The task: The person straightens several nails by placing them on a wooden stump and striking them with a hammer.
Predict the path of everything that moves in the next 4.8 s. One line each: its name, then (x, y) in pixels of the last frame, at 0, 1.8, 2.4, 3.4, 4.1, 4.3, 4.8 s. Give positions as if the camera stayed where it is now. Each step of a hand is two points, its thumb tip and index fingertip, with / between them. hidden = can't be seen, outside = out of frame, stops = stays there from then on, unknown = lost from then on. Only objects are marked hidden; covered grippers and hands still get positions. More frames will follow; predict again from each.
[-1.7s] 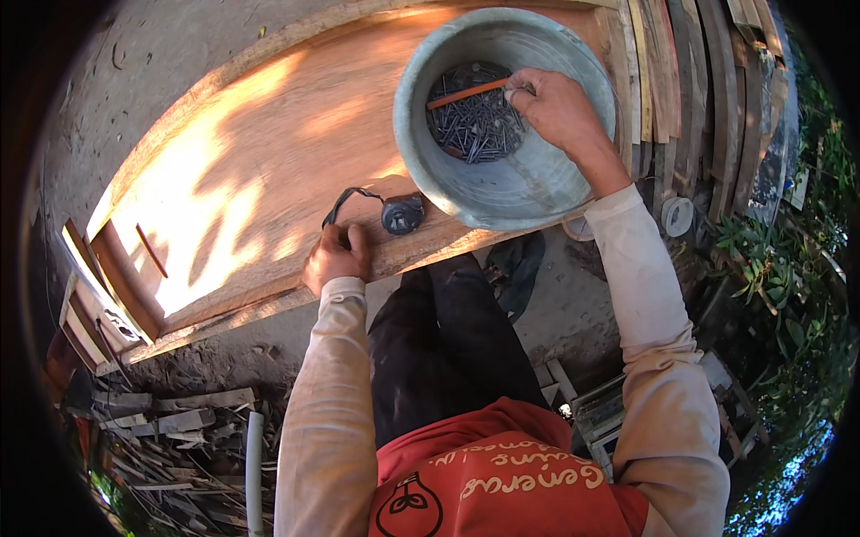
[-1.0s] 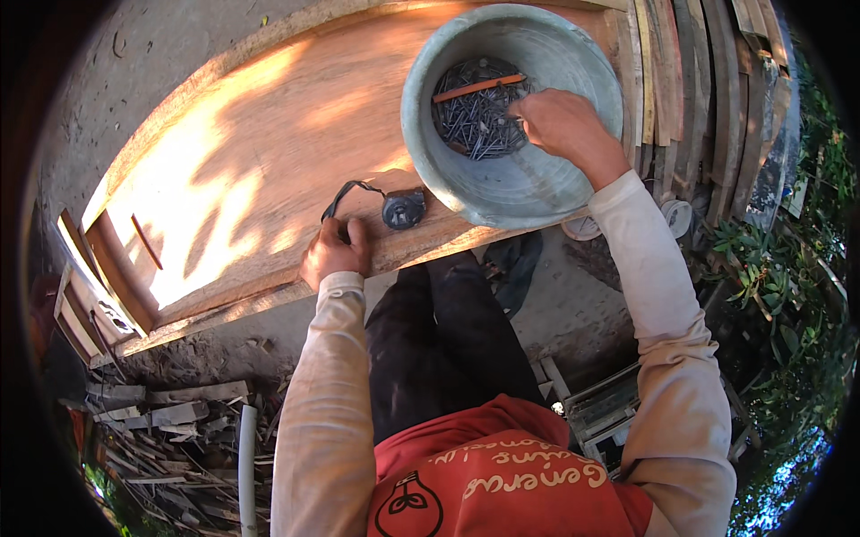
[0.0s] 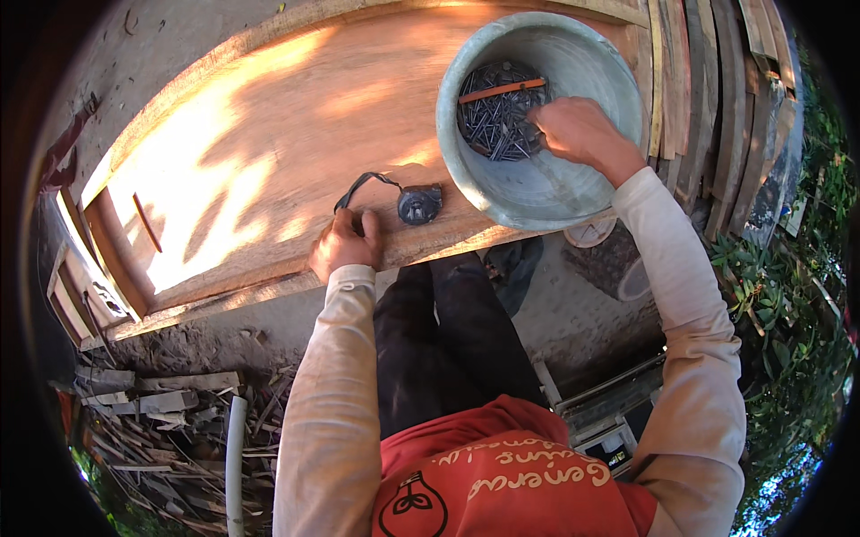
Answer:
right hand: (549, 126)/(549, 127) (513, 140)/(506, 130) (505, 124)/(497, 109) (533, 103)/(518, 107) (566, 124)/(562, 117) (559, 146)/(551, 142) (581, 133)/(568, 122)

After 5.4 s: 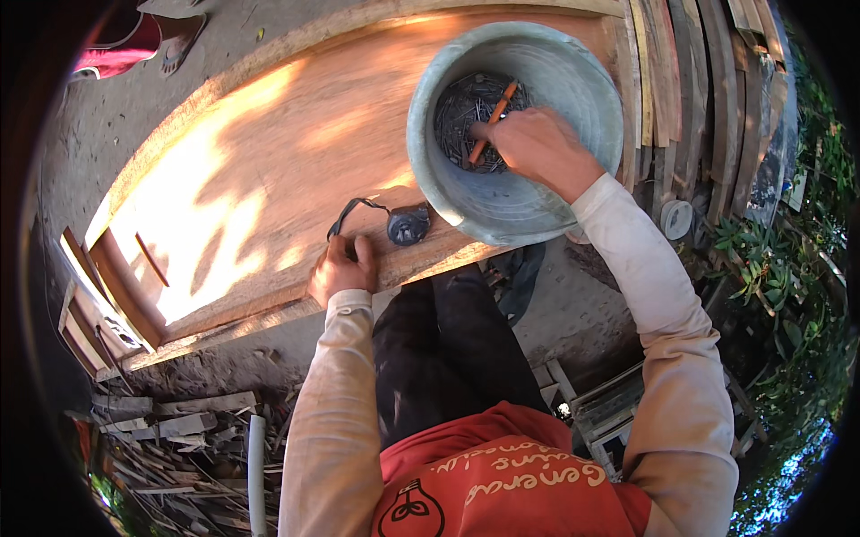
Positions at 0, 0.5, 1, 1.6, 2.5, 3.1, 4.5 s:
orange carpenter pencil: (493, 121) (516, 108) (520, 121) (520, 121) (520, 121) (523, 102) (502, 198)
orange carpenter pencil: (152, 260) (152, 260) (152, 260) (152, 260) (152, 260) (152, 260) (90, 286)
handful of bent nails: hidden hidden (523, 318) (503, 418) hidden hidden hidden
left hand: (361, 238)/(349, 252) (361, 238)/(348, 251) (357, 234)/(348, 245) (322, 291)/(343, 288) (370, 254)/(400, 245) (258, 286)/(285, 289) (66, 340)/(79, 330)
right hand: (502, 143)/(481, 132) (509, 137)/(503, 123) (547, 307)/(528, 305) (492, 392)/(481, 397) (403, 356)/(371, 324) (520, 100)/(522, 90) (491, 221)/(492, 206)

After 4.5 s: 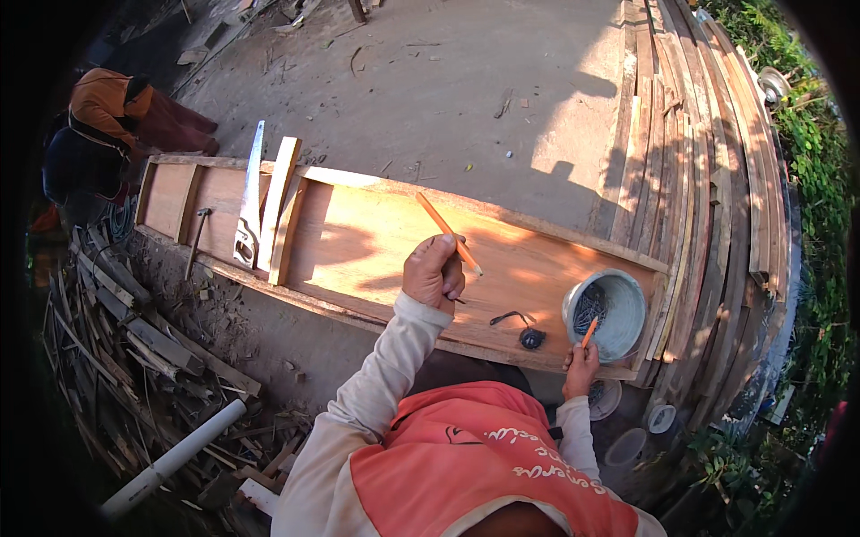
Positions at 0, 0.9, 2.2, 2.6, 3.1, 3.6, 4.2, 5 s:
orange carpenter pencil: (589, 336) (643, 403) (506, 351) (258, 340) hidden hidden hidden hidden
orange carpenter pencil: (449, 234) (596, 303) hidden hidden hidden hidden hidden hidden
wooden-handled hammer: (196, 242) (196, 242) (196, 242) (196, 242) (196, 242) (196, 242) (205, 236) (289, 297)
left hand: (446, 235)/(458, 244) (604, 310)/(596, 317) (416, 315)/(430, 325) (319, 317)/(332, 325) (311, 345)/(325, 350) (287, 300)/(303, 305) (209, 265)/(197, 262) (274, 331)/(272, 336)
right hand: (578, 345)/(579, 340) (646, 404)/(633, 395) (505, 346)/(501, 334) (294, 363)/(289, 307) unknown

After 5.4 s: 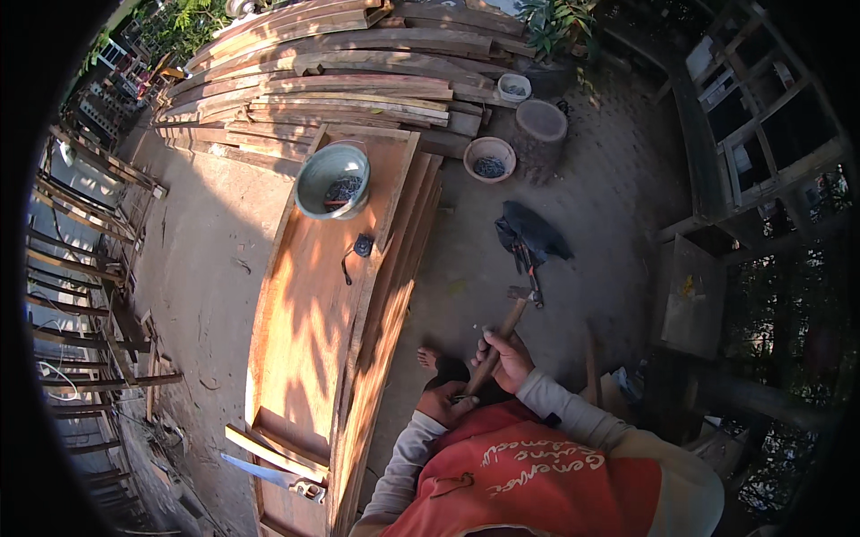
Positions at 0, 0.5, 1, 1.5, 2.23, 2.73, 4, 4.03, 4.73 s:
wooden-handled hammer: (496, 346) (578, 183) (641, 157) (642, 136) (623, 92) (631, 81) (631, 116) (632, 118) (610, 152)
handful of bent nails: hidden (487, 210) (589, 172) (592, 167) (606, 148) (615, 129) hidden hidden hidden
left hand: (469, 395)/(462, 387) (464, 187)/(488, 186) (562, 148)/(590, 143) (574, 143)/(593, 144) (613, 144)/(613, 146) (623, 127)/(624, 132) (618, 174)/(620, 177) (619, 175)/(621, 178) (611, 194)/(613, 193)
right hand: (489, 333)/(485, 330) (552, 221)/(556, 218) (611, 193)/(612, 194) (617, 171)/(618, 173) (613, 121)/(612, 123) (618, 104)/(619, 107) (624, 132)/(623, 131) (625, 133)/(624, 132) (609, 162)/(597, 165)

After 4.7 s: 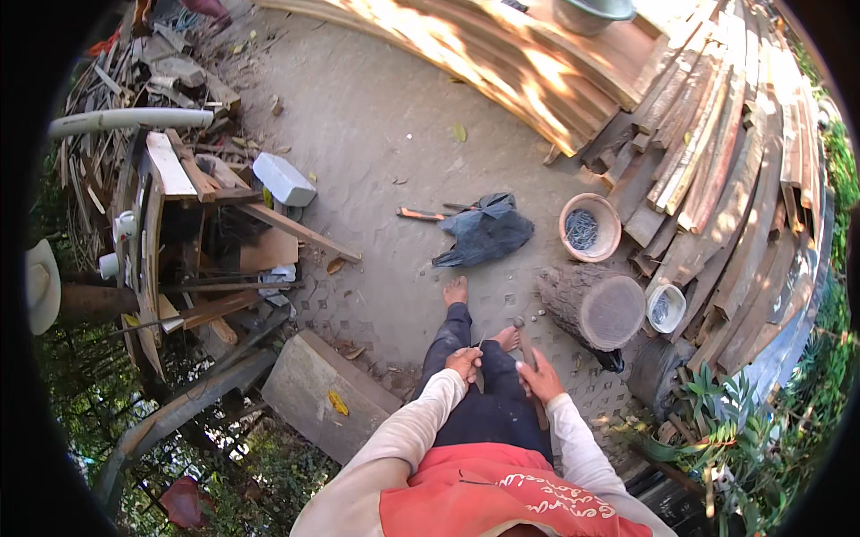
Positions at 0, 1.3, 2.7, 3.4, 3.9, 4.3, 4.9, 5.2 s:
wooden-handled hammer: (529, 362) (520, 269) (525, 263) (549, 357) (546, 373) (545, 385) (557, 390) (556, 394)
black plastic bag: (486, 232) (480, 218) (482, 206) (512, 271) stops
left hand: (479, 348)/(480, 352) (471, 236)/(473, 238) (471, 265)/(472, 268) (457, 311)/(455, 316) (512, 341)/(505, 344) (489, 333)/(482, 332) (472, 322)/(472, 327) (469, 325)/(465, 325)
right hand: (520, 362)/(525, 347) (513, 270)/(523, 263) (528, 249)/(516, 254) (522, 373)/(520, 372) (529, 389)/(526, 388) (528, 389)/(525, 388) (535, 391)/(531, 390) (535, 393)/(530, 392)

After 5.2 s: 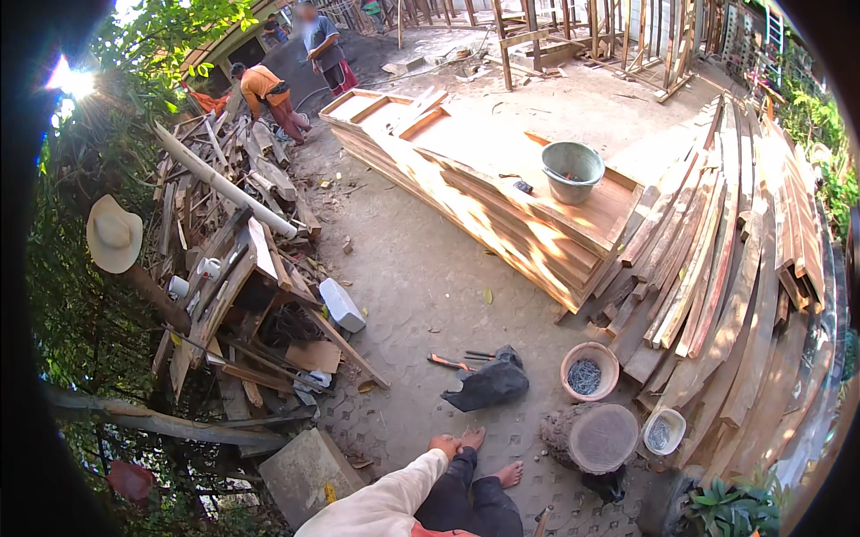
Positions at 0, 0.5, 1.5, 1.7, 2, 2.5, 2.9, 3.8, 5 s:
wooden-handled hammer: (542, 524) (535, 515) (535, 517) (545, 521) (534, 523) (533, 516) (529, 520) (525, 520) (554, 506)
left hand: (457, 441)/(454, 442) (463, 465)/(462, 466) (460, 470)/(455, 471) (468, 468)/(463, 467) (463, 476)/(457, 476) (459, 481)/(455, 484) (456, 480)/(452, 483) (445, 480)/(441, 482) (525, 463)/(516, 462)
right hand: (520, 521)/(515, 521) (517, 522)/(512, 523) (512, 528)/(506, 529) (516, 532)/(510, 534) (510, 531)/(503, 531) (508, 527)/(502, 529) (509, 529)/(508, 529) (510, 532)/(504, 533) (536, 522)/(534, 527)

